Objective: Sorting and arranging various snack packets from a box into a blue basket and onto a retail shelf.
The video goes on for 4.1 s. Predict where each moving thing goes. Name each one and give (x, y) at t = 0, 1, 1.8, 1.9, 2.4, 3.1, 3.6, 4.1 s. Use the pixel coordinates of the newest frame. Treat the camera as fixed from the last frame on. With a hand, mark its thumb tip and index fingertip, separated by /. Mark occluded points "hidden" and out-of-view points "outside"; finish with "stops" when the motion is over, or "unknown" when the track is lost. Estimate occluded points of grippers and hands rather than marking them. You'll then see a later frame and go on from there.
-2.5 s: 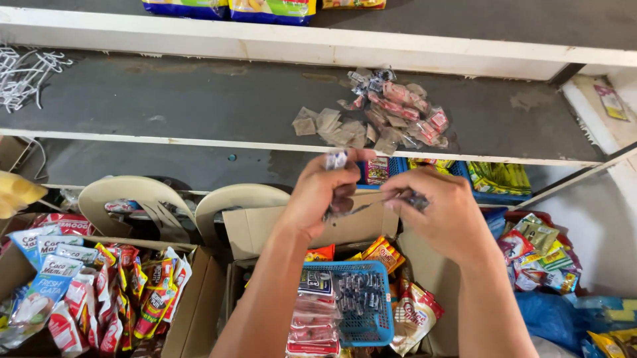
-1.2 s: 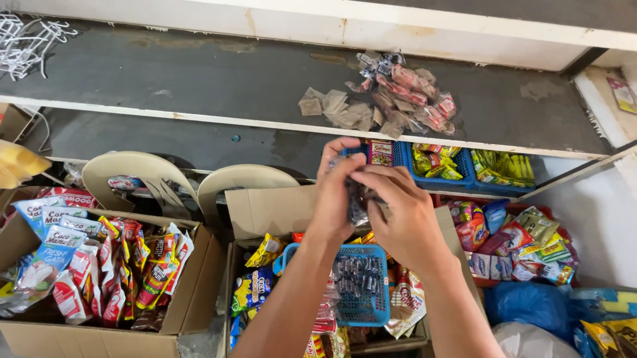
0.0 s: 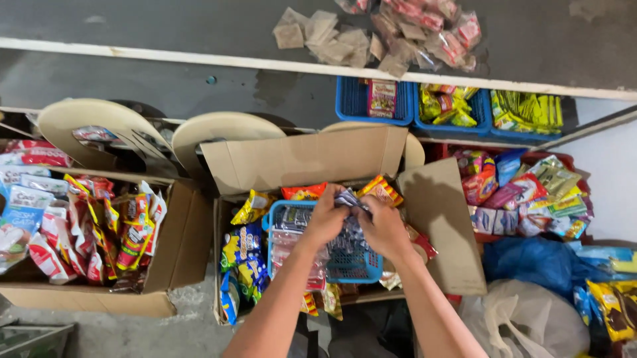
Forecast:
strip of blue-labelled peppercorn sachets: (350, 214) (348, 219) (347, 224) (346, 222) (357, 235) (356, 229) (358, 227) (360, 222)
left hand: (346, 209)/(347, 195) (356, 222)/(322, 224) (338, 230)/(340, 226) (339, 230)/(335, 225) (348, 238)/(344, 235) (347, 221)/(338, 212) (345, 216)/(345, 213) (359, 215)/(331, 204)
right hand: (358, 211)/(358, 201) (356, 227)/(358, 222) (349, 225)/(357, 224) (349, 225)/(358, 225) (358, 251)/(352, 252) (361, 230)/(351, 224) (364, 230)/(352, 225) (374, 221)/(355, 211)

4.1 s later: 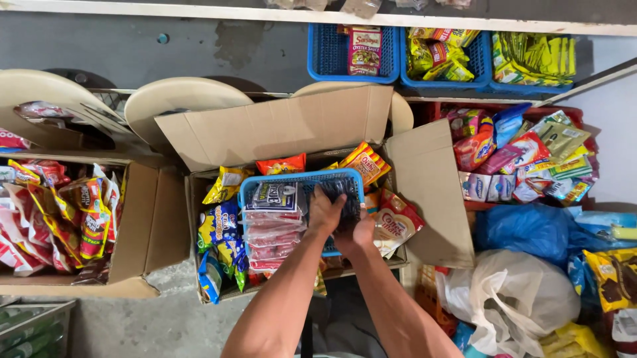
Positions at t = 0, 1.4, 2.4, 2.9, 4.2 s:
left hand: (345, 196)/(314, 183) (328, 204)/(329, 199) (328, 207)/(326, 198) (328, 180)/(332, 178) outside
right hand: (361, 204)/(340, 193) (341, 217)/(335, 216) (346, 206)/(340, 211) (348, 186)/(339, 184) outside

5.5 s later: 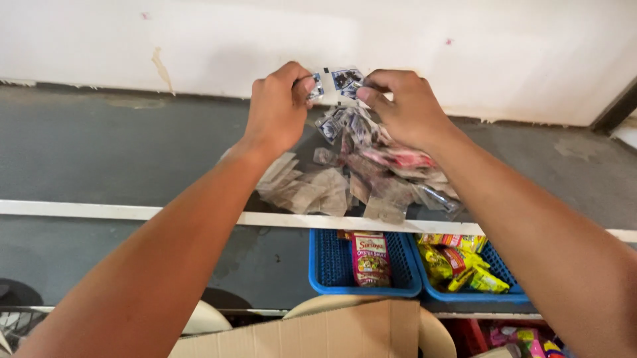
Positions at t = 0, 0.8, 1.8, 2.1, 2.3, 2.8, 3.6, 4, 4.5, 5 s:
long strip of blue-and-white peppercorn sachets: (339, 94) (318, 87) outside hidden hidden hidden hidden hidden hidden hidden
left hand: (310, 78)/(311, 85) (288, 45)/(280, 37) outside unknown
right hand: (358, 94)/(365, 95) (325, 87)/(319, 88) unknown

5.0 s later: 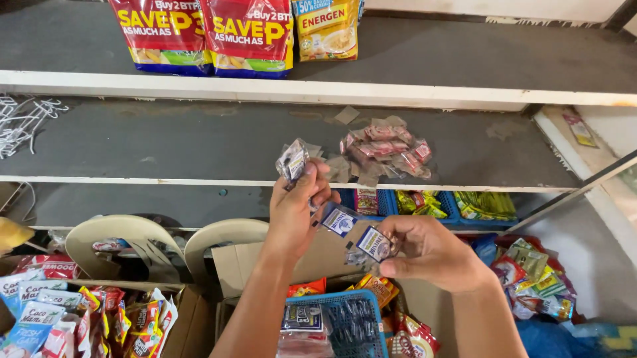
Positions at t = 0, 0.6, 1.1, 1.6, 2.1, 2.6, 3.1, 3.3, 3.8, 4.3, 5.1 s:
long strip of blue-and-white peppercorn sachets: (328, 211) (371, 219) (352, 211) (310, 226) (353, 222) (347, 221) (334, 215) (333, 217) (327, 227) (345, 273) (340, 308)
left hand: (312, 165)/(325, 171) (350, 209)/(374, 200) (370, 212)/(371, 205) (305, 188)/(311, 188) (360, 252)/(367, 217) (353, 230)/(356, 212) (337, 220)/(339, 210) (344, 222)/(345, 209) (341, 232)/(343, 212) (307, 251)/(351, 250) (344, 310)/(332, 313)
right hand: (382, 269)/(374, 253) (386, 212)/(395, 187) (380, 200)/(377, 190) (363, 280)/(356, 269) (367, 220)/(366, 212) (370, 212)/(365, 214) (362, 235)/(359, 211) (357, 242)/(361, 214) (346, 254)/(362, 223) (340, 268)/(343, 256) (340, 322)/(339, 321)

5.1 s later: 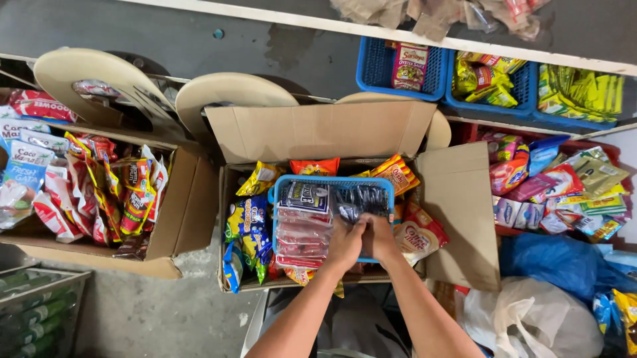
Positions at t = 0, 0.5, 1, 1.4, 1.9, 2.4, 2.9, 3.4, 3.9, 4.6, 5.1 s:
long strip of blue-and-white peppercorn sachets: (358, 213) (349, 220) (344, 215) (346, 209) (349, 210) (349, 209) (352, 211) (354, 213) (352, 235) stops
left hand: (362, 221)/(347, 217) (345, 221)/(339, 225) (345, 223)/(343, 220) (349, 222)/(345, 221) (355, 231)/(328, 208) (354, 222)/(320, 192) (364, 235)/(330, 203) (353, 225)/(335, 201) (339, 250)/(349, 246) (350, 245)/(362, 243) (493, 252)/(507, 178)
right hand: (355, 228)/(353, 226) (342, 234)/(330, 224) (349, 230)/(340, 213) (355, 218)/(347, 211) (351, 229)/(344, 212) (357, 225)/(355, 213) (352, 222)/(363, 207) (360, 218)/(368, 207) (353, 242)/(349, 247) (361, 235)/(352, 233) (490, 165)/(421, 135)

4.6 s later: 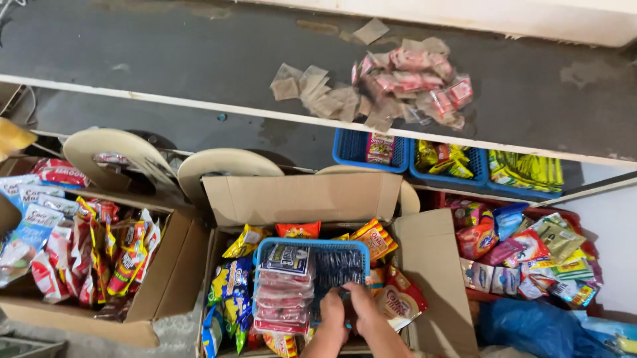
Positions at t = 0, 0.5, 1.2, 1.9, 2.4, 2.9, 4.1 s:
strip of red-labelled clear spice sachets: (368, 72) (368, 72) (368, 72) (374, 62) (364, 88) (355, 139) (336, 165)
left hand: (337, 289)/(348, 288) (418, 247)/(425, 197) (345, 88)/(343, 82) (362, 38)/(362, 39) (317, 53)/(335, 56) (257, 145)/(267, 119) (282, 172)/(305, 159)
right hand: (348, 280)/(340, 278) (419, 192)/(374, 175) (404, 136)/(398, 123) (398, 95)/(403, 76) (364, 150)/(388, 105) (393, 229)/(380, 193) (361, 221)/(356, 180)

